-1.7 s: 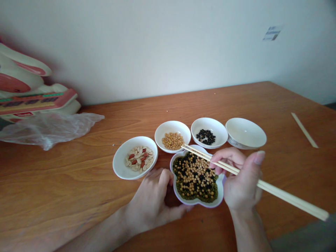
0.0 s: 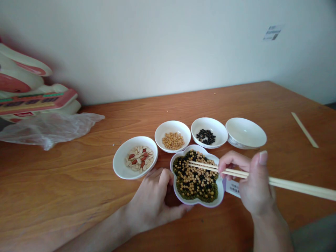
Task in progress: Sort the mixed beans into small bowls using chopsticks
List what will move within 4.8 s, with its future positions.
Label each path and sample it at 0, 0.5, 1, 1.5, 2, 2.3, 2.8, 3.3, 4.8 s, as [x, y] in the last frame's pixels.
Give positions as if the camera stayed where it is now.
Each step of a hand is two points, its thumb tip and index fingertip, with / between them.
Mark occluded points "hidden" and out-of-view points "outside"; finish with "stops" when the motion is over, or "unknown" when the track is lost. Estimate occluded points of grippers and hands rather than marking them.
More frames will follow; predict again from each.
right hand: [265, 154]/[221, 177] [252, 154]/[219, 179] [264, 154]/[221, 177] [291, 154]/[224, 165] [268, 151]/[215, 163] [284, 151]/[222, 165] [271, 158]/[225, 173] [252, 155]/[220, 170] [261, 151]/[213, 165]

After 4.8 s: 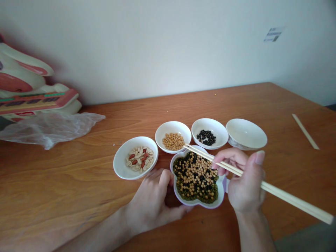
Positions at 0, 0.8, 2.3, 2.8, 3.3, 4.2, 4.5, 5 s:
pair of wooden chopsticks: [259, 183] [267, 182] [267, 182] [268, 180] [269, 179] [258, 187] [259, 186] [263, 180]
right hand: [262, 153]/[214, 166] [268, 157]/[225, 182] [278, 159]/[232, 183] [266, 156]/[230, 182] [278, 155]/[233, 179] [260, 160]/[211, 170] [266, 158]/[213, 169] [270, 157]/[223, 179]

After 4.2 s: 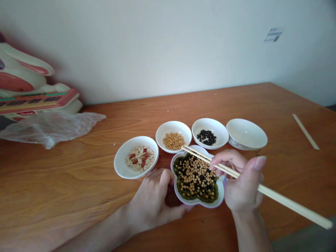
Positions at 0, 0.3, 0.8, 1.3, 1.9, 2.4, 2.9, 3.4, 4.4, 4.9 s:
pair of wooden chopsticks: [257, 186] [259, 186] [263, 180] [260, 178] [263, 181] [256, 181] [267, 181] [265, 182] [263, 180] [260, 180]
right hand: [260, 160]/[211, 170] [265, 158]/[213, 169] [270, 157]/[223, 179] [258, 154]/[221, 180] [290, 156]/[224, 167] [261, 152]/[213, 166] [288, 159]/[230, 178] [265, 159]/[224, 178] [260, 157]/[220, 174] [252, 155]/[218, 174]

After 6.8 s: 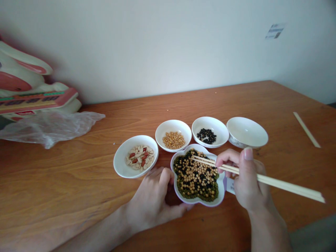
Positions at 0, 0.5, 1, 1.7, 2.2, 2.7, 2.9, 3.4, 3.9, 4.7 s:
pair of wooden chopsticks: [259, 178] [264, 179] [263, 183] [265, 179] [268, 177] [262, 178] [259, 177] [266, 180] [262, 181] [261, 181]
right hand: [245, 151]/[218, 172] [253, 151]/[220, 172] [289, 165]/[223, 169] [282, 156]/[223, 170] [269, 152]/[225, 172] [254, 153]/[219, 173] [250, 151]/[218, 173] [267, 155]/[223, 174] [248, 155]/[219, 177] [246, 153]/[218, 177]

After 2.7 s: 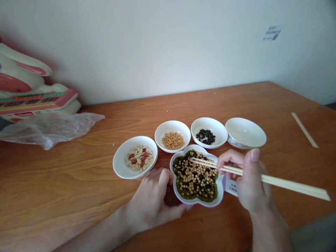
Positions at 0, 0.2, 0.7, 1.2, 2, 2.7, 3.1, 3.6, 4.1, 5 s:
pair of wooden chopsticks: [260, 178] [257, 177] [264, 180] [260, 181] [259, 181] [260, 185] [260, 182] [265, 181] [263, 181] [264, 174]
right hand: [252, 153]/[218, 173] [248, 152]/[217, 174] [264, 156]/[222, 175] [246, 156]/[218, 177] [244, 154]/[217, 178] [268, 157]/[215, 166] [266, 154]/[215, 166] [271, 159]/[226, 179] [255, 158]/[220, 179] [300, 152]/[229, 168]

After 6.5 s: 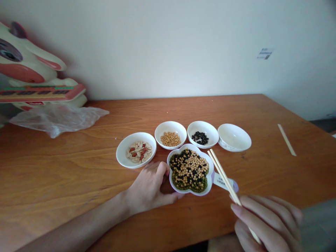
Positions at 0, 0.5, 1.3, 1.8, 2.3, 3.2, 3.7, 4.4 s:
pair of wooden chopsticks: [239, 203] [237, 203] [233, 202] [273, 152] [258, 168] [226, 161] [236, 168] [242, 172]

